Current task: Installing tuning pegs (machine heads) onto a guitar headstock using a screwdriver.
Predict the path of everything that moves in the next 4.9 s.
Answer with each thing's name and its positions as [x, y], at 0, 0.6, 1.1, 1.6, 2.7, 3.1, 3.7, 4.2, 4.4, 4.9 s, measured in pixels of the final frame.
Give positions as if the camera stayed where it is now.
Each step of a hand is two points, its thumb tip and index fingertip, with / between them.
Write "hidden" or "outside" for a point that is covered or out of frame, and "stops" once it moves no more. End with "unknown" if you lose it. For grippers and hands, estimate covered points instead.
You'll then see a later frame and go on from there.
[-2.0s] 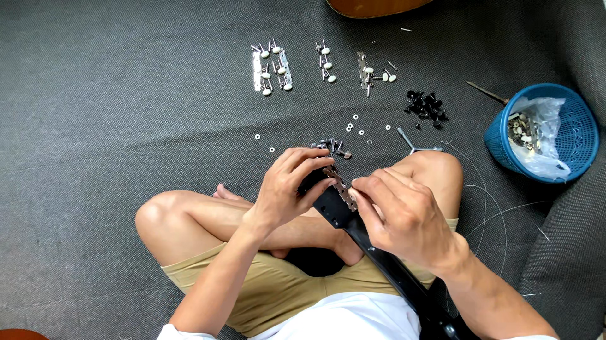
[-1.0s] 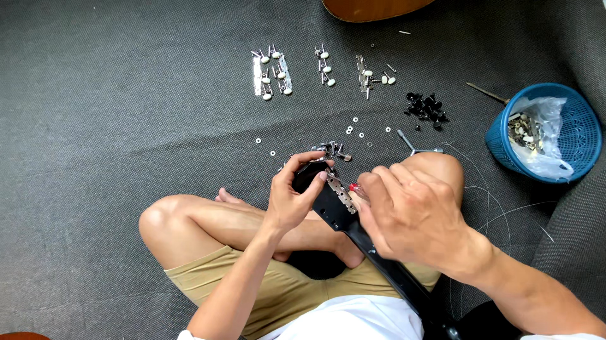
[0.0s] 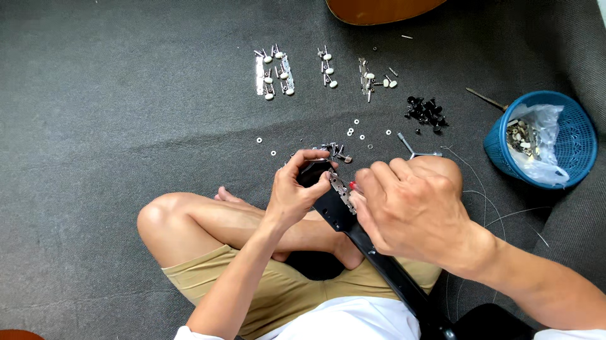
small screwdriver with red collar: [353, 185] [346, 185] [349, 185] [348, 185] [347, 185] [347, 186] [341, 187] [344, 184] [336, 185] [336, 183]
metal tuner mounting plate: [343, 193] [341, 191] [343, 193] [343, 193] [342, 197] [342, 197] [340, 195] [341, 195] [333, 184] [335, 183]
right hand: [353, 194]/[372, 192] [360, 192]/[363, 200] [357, 203]/[367, 196] [363, 198]/[370, 196] [364, 199]/[370, 195] [367, 201]/[360, 189] [361, 204]/[357, 201] [369, 198]/[363, 193] [356, 205]/[351, 200] [356, 195]/[350, 197]

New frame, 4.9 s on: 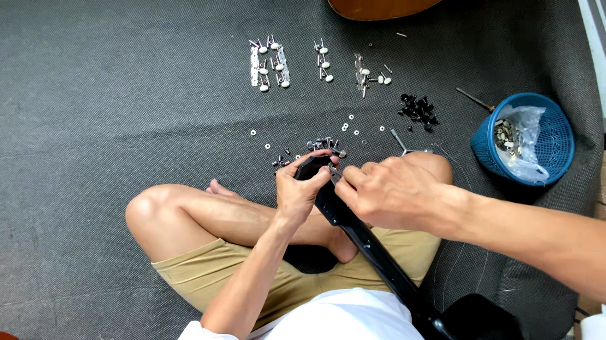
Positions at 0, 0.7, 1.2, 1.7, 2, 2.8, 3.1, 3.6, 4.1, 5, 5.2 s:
black guitar: [383, 264] [385, 264] [391, 258] [392, 253] [392, 242] [402, 253] [401, 253] [394, 243] [389, 240] [379, 232] [388, 241]
small screwdriver with red collar: [340, 175] [344, 178] [408, 116] [401, 125] [392, 122] [403, 130] [425, 175] [404, 219] [402, 216] [388, 216] [393, 218]
metal tuner mounting plate: [335, 176] [336, 180] [346, 185] [341, 200] [346, 192] [355, 184] stops
left hand: [330, 169]/[330, 150] [330, 169]/[331, 152] [335, 167]/[334, 150] [326, 181]/[323, 167] [331, 173]/[327, 161] [350, 214]/[346, 189] [371, 210]/[364, 193] [370, 206]/[372, 200] [370, 204]/[370, 195] stops
right hand: [360, 186]/[354, 188] [349, 183]/[352, 189] [415, 121]/[406, 120] [403, 127]/[402, 128] [394, 125]/[393, 127] [403, 133]/[401, 124] [421, 175]/[420, 174] [415, 224]/[407, 223] [411, 221]/[405, 219] [403, 232]/[395, 222] [393, 224]/[405, 232]

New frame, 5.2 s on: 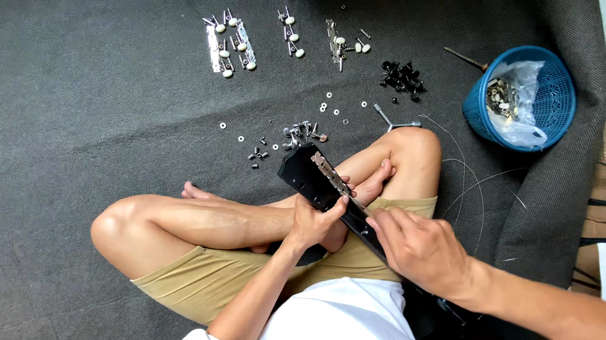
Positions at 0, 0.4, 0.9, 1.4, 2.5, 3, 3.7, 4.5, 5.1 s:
right hand: [369, 224]/[384, 231] [377, 233]/[373, 219] [383, 230]/[384, 223] [380, 227]/[389, 224] [385, 220]/[391, 226] [387, 221]/[392, 226] [381, 222]/[390, 220] [383, 229]/[385, 226] [382, 223]/[379, 216]

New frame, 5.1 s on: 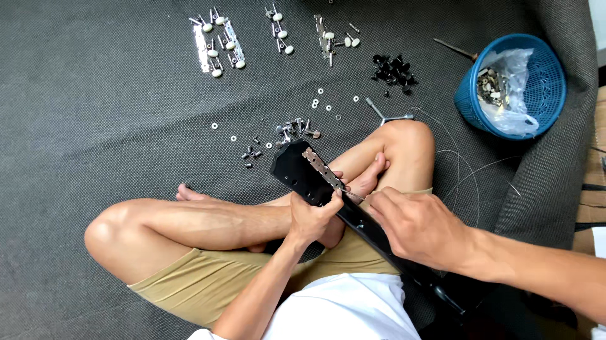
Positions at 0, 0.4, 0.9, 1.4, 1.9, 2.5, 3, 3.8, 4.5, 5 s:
black guitar: [372, 234] [366, 235] [355, 215] [358, 229] [360, 224] [364, 235] [373, 225] stops
small screwdriver with red collar: [365, 200] [359, 203] [358, 200] [354, 199] [357, 202] [390, 186] [406, 201] [382, 187] [383, 238] [369, 238]
left hand: [341, 193]/[341, 176] [341, 191]/[338, 176] [341, 191]/[339, 176] [341, 191]/[339, 176] [339, 191]/[338, 176] [339, 207]/[338, 187] [263, 117]/[260, 117] [227, 192]/[228, 181] [303, 222]/[303, 212] [315, 219]/[316, 209]
right hand: [376, 215]/[373, 208] [374, 221]/[368, 215] [370, 220]/[367, 211] [368, 212]/[362, 207] [364, 205]/[363, 213] [396, 195]/[394, 198] [410, 209]/[403, 196] [389, 195]/[375, 180] [397, 244]/[381, 233] [381, 248]/[370, 235]

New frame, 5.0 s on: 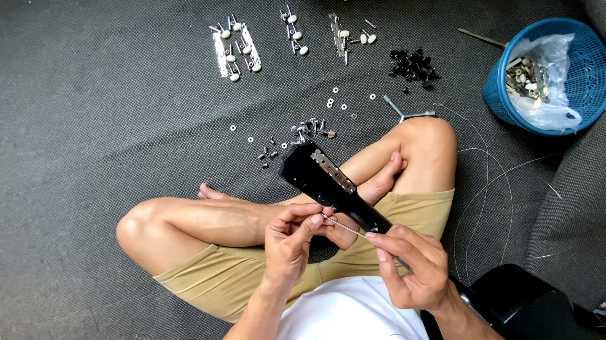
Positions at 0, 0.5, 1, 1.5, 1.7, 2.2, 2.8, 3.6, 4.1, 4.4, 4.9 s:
black guitar: [376, 224] [376, 224] [376, 224] [376, 224] [376, 224] [376, 224] [369, 234] [367, 238] [371, 241] stops
small screwdriver with red collar: [369, 239] [386, 248] [383, 222] [373, 207] [370, 205] [367, 201] stops
left hand: [319, 219]/[320, 209] [339, 211]/[345, 201] [338, 196]/[352, 192] [320, 198]/[347, 183] [318, 198]/[346, 185] [335, 200]/[352, 188] [336, 186]/[322, 178] [337, 181]/[329, 179] [336, 181]/[327, 182] stops
right hand: [381, 250]/[370, 236] [388, 258]/[390, 248] [386, 232]/[385, 222] [376, 214]/[374, 207] [373, 210]/[372, 208] [367, 210]/[370, 201] [372, 209]/[386, 209] [368, 213]/[388, 205] [366, 209]/[392, 211] [365, 211]/[387, 202] [372, 207]/[386, 205]

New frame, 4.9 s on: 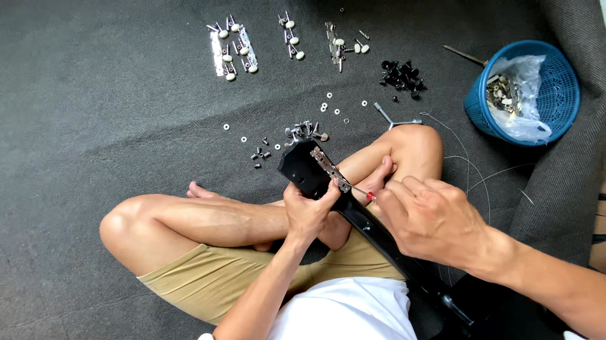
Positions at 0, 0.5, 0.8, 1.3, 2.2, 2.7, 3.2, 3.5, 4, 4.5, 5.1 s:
black guitar: [375, 236] [372, 237] [375, 236] [374, 235] [365, 226] [356, 214] [354, 211] [361, 215] [377, 222] stops
small screwdriver with red collar: [371, 196] [371, 195] [368, 196] [367, 193] [360, 192] [362, 191] [361, 192] [369, 194] [409, 136] [402, 123] [336, 47]
metal tuner mounting plate: [329, 169] [330, 170] [329, 170] [330, 168] [329, 169] [328, 170] [329, 169] [333, 170] [340, 160] [340, 164] [341, 169]
left hand: [336, 180]/[327, 183] [335, 183]/[324, 181] [336, 182]/[325, 180] [334, 184]/[328, 180] [338, 181]/[331, 164] [338, 180]/[332, 162] [337, 176]/[335, 162] [339, 178]/[338, 161] [350, 165]/[339, 155] [339, 189]/[330, 189] [290, 168]/[295, 164]
right hand: [376, 202]/[389, 200] [372, 204]/[387, 204] [374, 203]/[386, 204] [376, 198]/[379, 193] [369, 202]/[360, 196] [364, 197]/[363, 192] [367, 194]/[369, 206] [381, 194]/[380, 202] [410, 138]/[417, 142] [386, 119]/[383, 113] [331, 55]/[334, 54]

